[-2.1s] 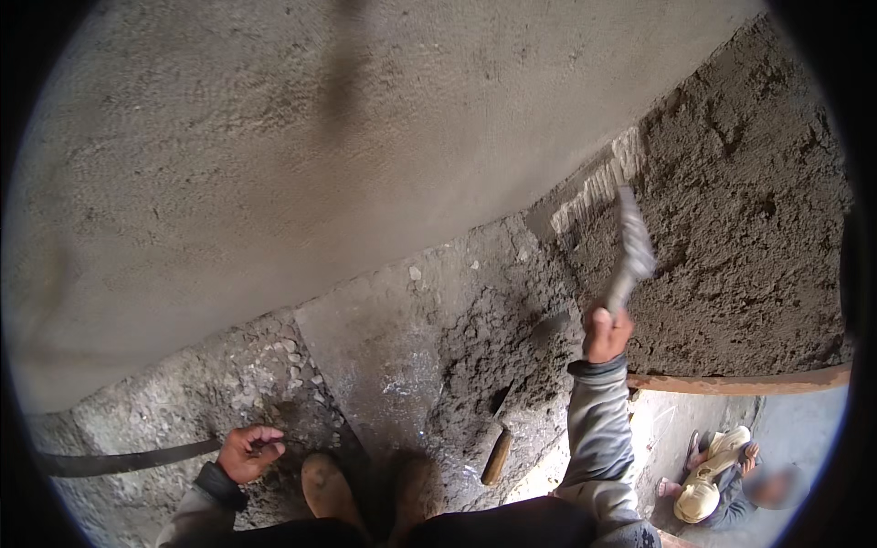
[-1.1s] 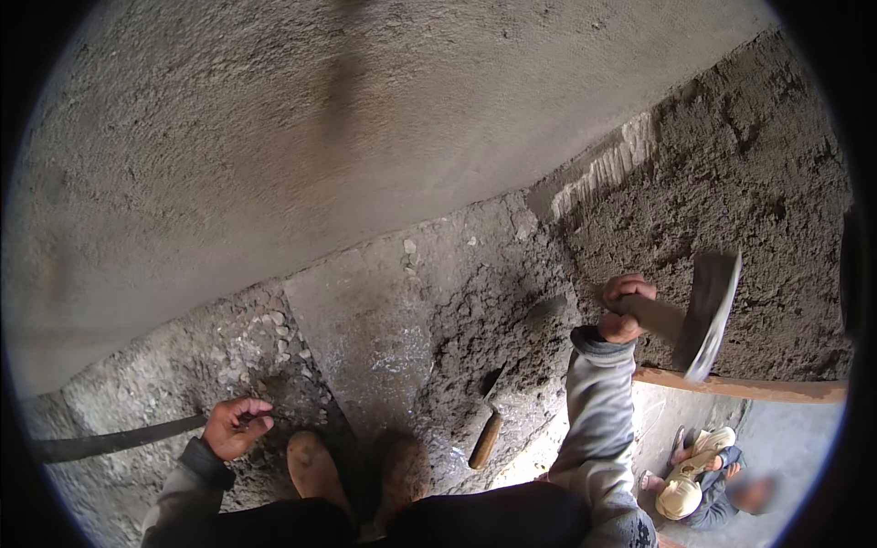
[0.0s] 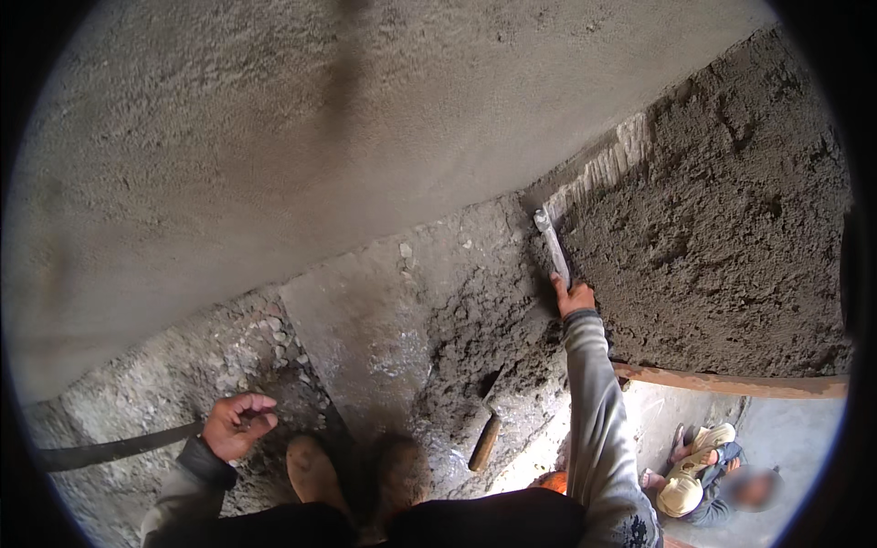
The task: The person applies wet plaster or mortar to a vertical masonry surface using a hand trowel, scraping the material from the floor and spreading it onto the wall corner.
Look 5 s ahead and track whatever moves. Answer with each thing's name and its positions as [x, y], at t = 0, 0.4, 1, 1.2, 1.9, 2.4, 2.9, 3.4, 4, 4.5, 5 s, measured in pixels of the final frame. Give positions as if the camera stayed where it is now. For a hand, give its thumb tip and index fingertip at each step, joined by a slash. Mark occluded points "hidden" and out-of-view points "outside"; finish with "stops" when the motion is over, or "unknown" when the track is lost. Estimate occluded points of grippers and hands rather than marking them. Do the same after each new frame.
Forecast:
metal hatchet with wooden handle: [552, 244] [562, 244] [546, 241] [586, 291] [585, 274] [603, 177] [639, 183] [661, 201] [755, 293] [759, 322] [746, 326]
left hand: [270, 422]/[270, 410] [273, 424]/[272, 412] [263, 426]/[262, 413] [264, 424]/[264, 413] [269, 415]/[268, 391] [261, 431]/[261, 415] [268, 433]/[267, 414] [257, 444]/[255, 428] [260, 443]/[258, 429] [270, 443]/[269, 426] [275, 439]/[273, 420]
right hand: [557, 279]/[570, 289] [560, 276]/[573, 289] [548, 279]/[561, 291] [561, 290]/[574, 279] [575, 317]/[578, 312] [596, 217]/[599, 231] [616, 227]/[606, 241] [639, 247]/[625, 260] [696, 282]/[671, 260] [700, 294]/[675, 248] [679, 279]/[669, 247]

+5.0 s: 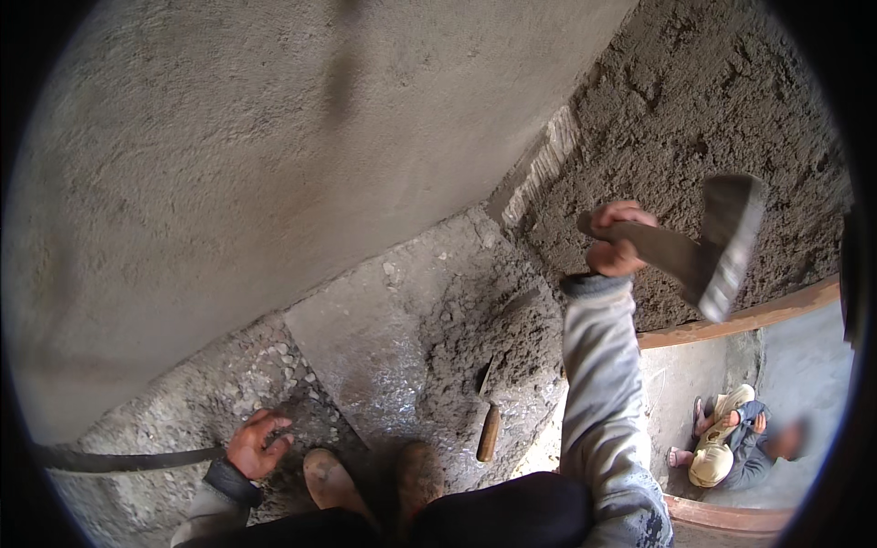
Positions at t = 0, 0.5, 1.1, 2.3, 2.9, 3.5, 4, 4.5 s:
metal hatchet with wooden handle: [699, 256] [676, 241] [564, 172] [630, 191] [638, 205] [560, 184] [539, 190] [520, 207]
right hand: [617, 231]/[607, 209] [614, 220]/[595, 213] [558, 210]/[557, 238] [588, 232]/[572, 233] [583, 207]/[576, 208] [553, 227]/[556, 238] [543, 226]/[544, 239] [528, 239]/[537, 254]

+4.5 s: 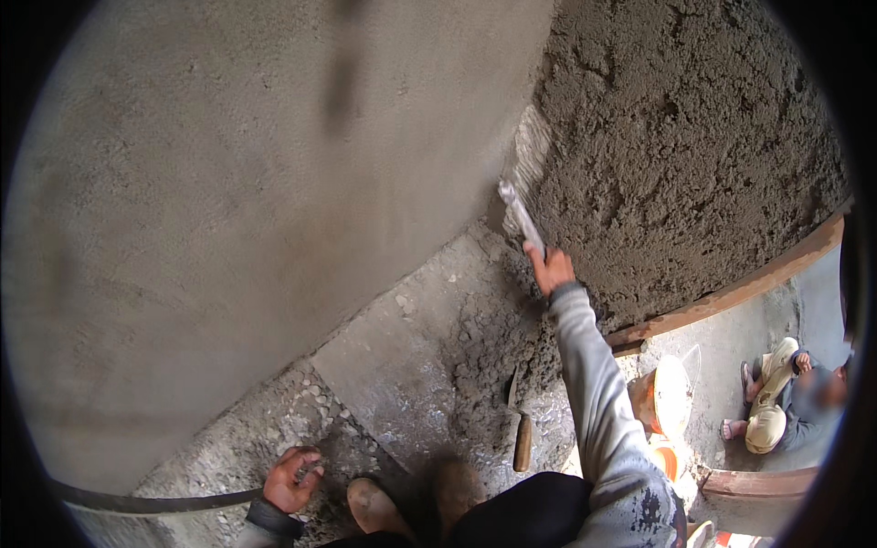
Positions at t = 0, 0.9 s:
metal hatchet with wooden handle: [521, 216] [540, 249]
left hand: [319, 473]/[318, 459] [311, 403]/[306, 358]
right hand: [533, 247]/[547, 259] [554, 321]/[558, 301]

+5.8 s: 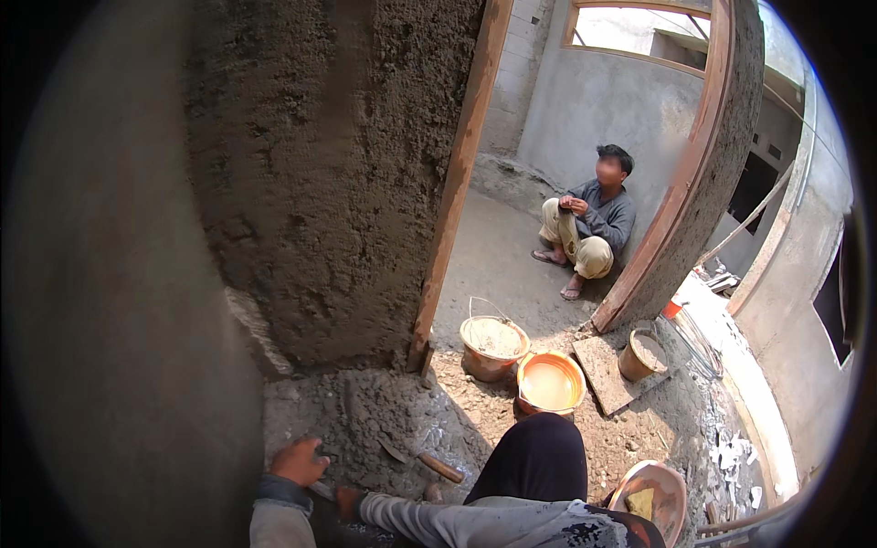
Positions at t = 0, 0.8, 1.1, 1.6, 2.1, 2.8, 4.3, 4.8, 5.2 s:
metal hatchet with wooden handle: [322, 489] [334, 490] [337, 489] [337, 491] [338, 490] [338, 492] hidden [338, 470] [324, 483]
left hand: [330, 462]/[317, 443] [336, 466]/[325, 449] [335, 467]/[324, 450] [335, 468]/[325, 451] [335, 468]/[325, 451] [335, 467]/[326, 449] [366, 461]/[363, 451] [407, 450]/[397, 428] [411, 452]/[401, 428]
right hand: [340, 512]/[339, 494] [354, 504]/[350, 491] [351, 501]/[351, 488] [359, 506]/[355, 489] [357, 501]/[355, 491] [358, 503]/[356, 492] [370, 508]/[366, 491] [368, 496]/[366, 474] [374, 507]/[373, 488]

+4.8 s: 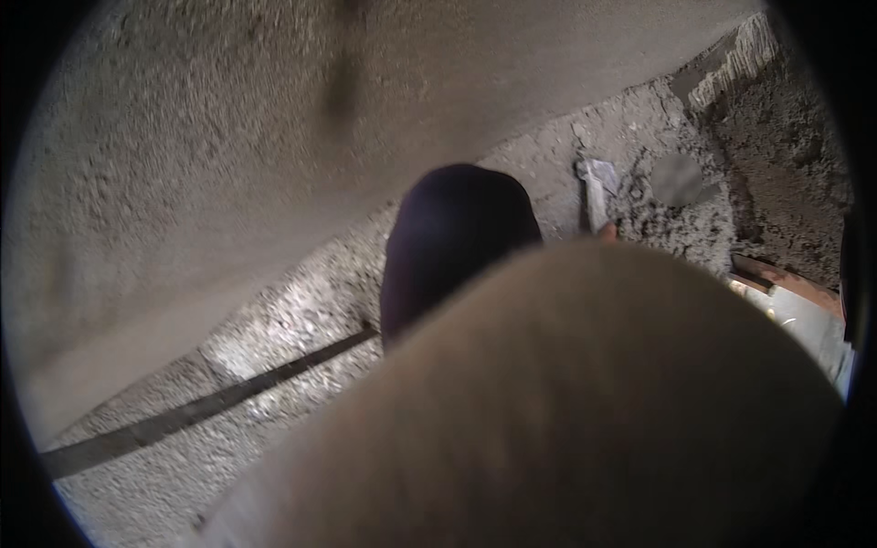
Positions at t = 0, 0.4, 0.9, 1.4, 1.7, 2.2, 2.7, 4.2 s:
metal hatchet with wooden handle: [598, 196] [570, 183] [576, 191] [725, 140] [810, 135] [791, 151] [776, 116] [816, 141]
left hand: [724, 338]/[736, 307] [727, 348]/[743, 320] [730, 362]/[749, 341] [684, 242]/[699, 223] [648, 273]/[664, 252] [655, 326]/[679, 293] [649, 326]/[675, 289] [664, 348]/[684, 305]
right hand: [580, 242]/[604, 231] [566, 252]/[588, 243] [567, 242]/[588, 230] [701, 186]/[703, 176] [777, 143]/[779, 150] [762, 136]/[770, 134] [752, 130]/[755, 133] [780, 132]/[775, 130]

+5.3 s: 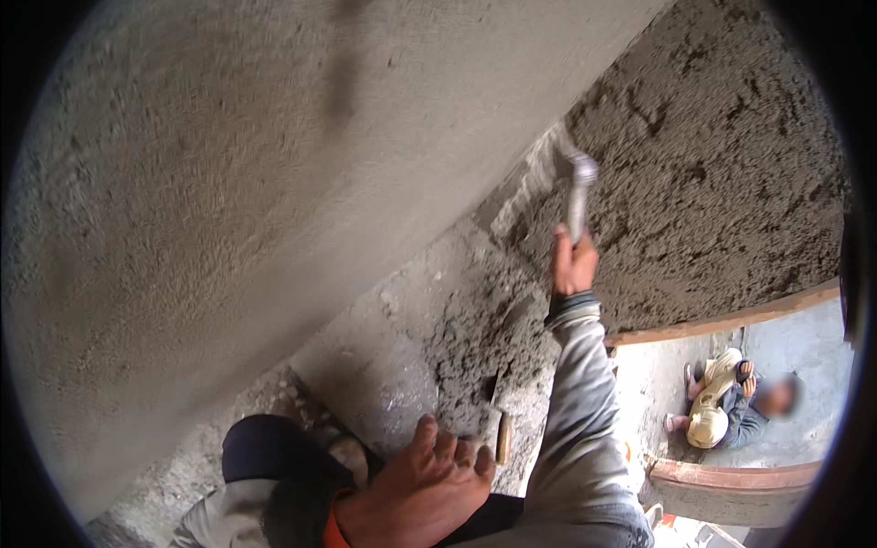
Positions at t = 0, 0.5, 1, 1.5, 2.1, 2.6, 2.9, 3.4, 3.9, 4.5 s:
metal hatchet with wooden handle: [580, 195] [621, 212] [625, 259] [543, 209] [568, 227] [613, 274] [562, 218] [580, 274] [536, 210] [557, 228]
right hand: [562, 229]/[564, 236] [577, 239]/[579, 239] [562, 246]/[565, 238] [543, 242]/[551, 241] [552, 261]/[554, 258] [548, 248]/[550, 246] [553, 257]/[558, 255] [545, 246]/[553, 245] [539, 249]/[547, 251] [539, 257]/[548, 254]

